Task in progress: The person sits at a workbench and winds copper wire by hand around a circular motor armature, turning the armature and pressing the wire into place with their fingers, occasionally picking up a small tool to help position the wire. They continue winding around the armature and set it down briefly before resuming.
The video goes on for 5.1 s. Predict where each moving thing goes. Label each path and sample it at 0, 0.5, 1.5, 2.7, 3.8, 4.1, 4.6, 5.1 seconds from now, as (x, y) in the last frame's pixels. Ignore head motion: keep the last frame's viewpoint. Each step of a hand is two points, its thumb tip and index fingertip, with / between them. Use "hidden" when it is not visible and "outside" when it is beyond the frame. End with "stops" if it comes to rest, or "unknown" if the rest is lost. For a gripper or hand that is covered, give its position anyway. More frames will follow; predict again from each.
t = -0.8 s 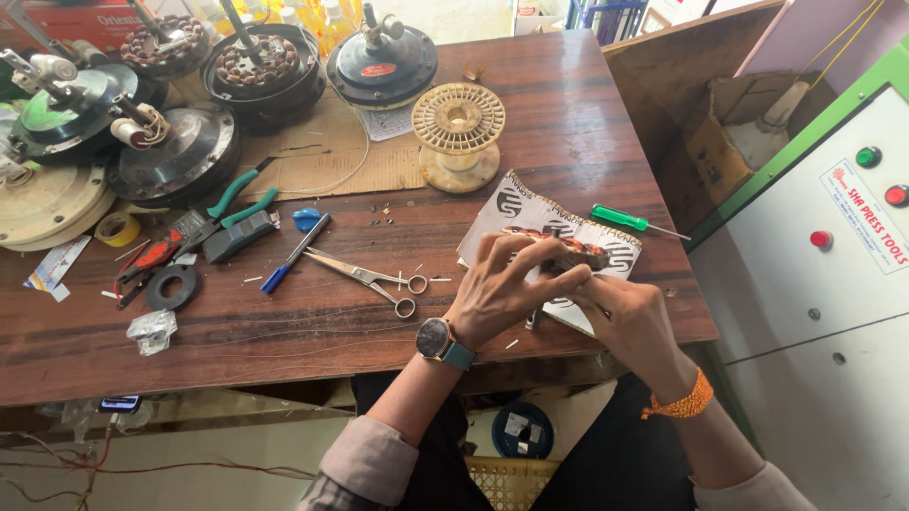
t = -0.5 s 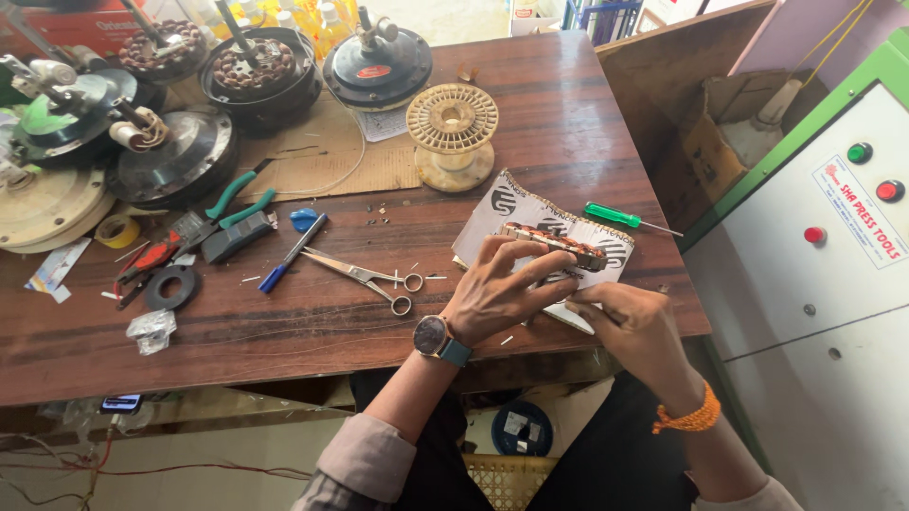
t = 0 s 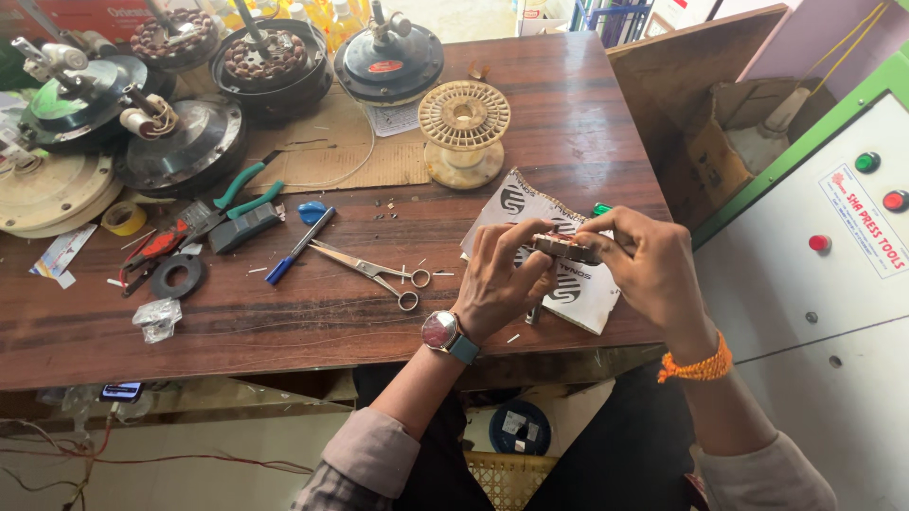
left hand: (552, 266)/(541, 262) (562, 282)/(556, 274) (551, 281)/(578, 269) (564, 283)/(569, 274) (557, 282)/(577, 271) (558, 286)/(558, 289) (552, 273)/(536, 273) (575, 281)/(573, 244)
right hand: (582, 237)/(585, 227) (576, 218)/(577, 219) (559, 303)/(560, 293) (570, 225)/(567, 222) (566, 303)/(560, 295) (587, 311)/(584, 302) (567, 231)/(570, 227) (611, 251)/(612, 246)

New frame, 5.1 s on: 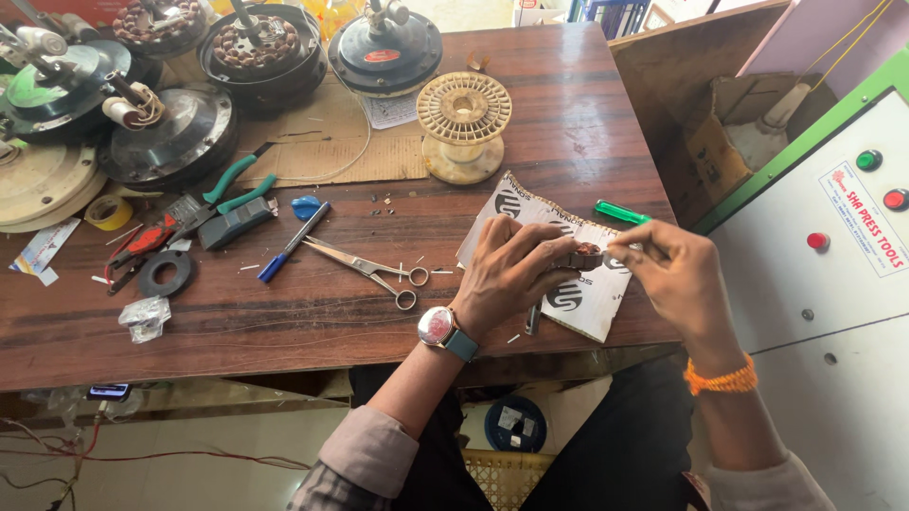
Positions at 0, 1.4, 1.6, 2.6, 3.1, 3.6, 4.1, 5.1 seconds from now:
copper-wound motor armature: (562, 254) (581, 268) (580, 267) (564, 269) (572, 267) (579, 271) (570, 274) (571, 270)
left hand: (575, 279)/(573, 242) (570, 299)/(556, 290) (563, 301)/(559, 297) (561, 299)/(585, 284) (562, 302)/(549, 290) (572, 297)/(545, 292) (562, 294)/(588, 271) (570, 302)/(581, 264)
right hand: (612, 248)/(612, 244) (605, 264)/(604, 258) (601, 245)/(602, 240) (575, 327)/(573, 312) (596, 311)/(601, 305) (597, 250)/(597, 246) (573, 237)/(572, 242) (638, 282)/(647, 286)

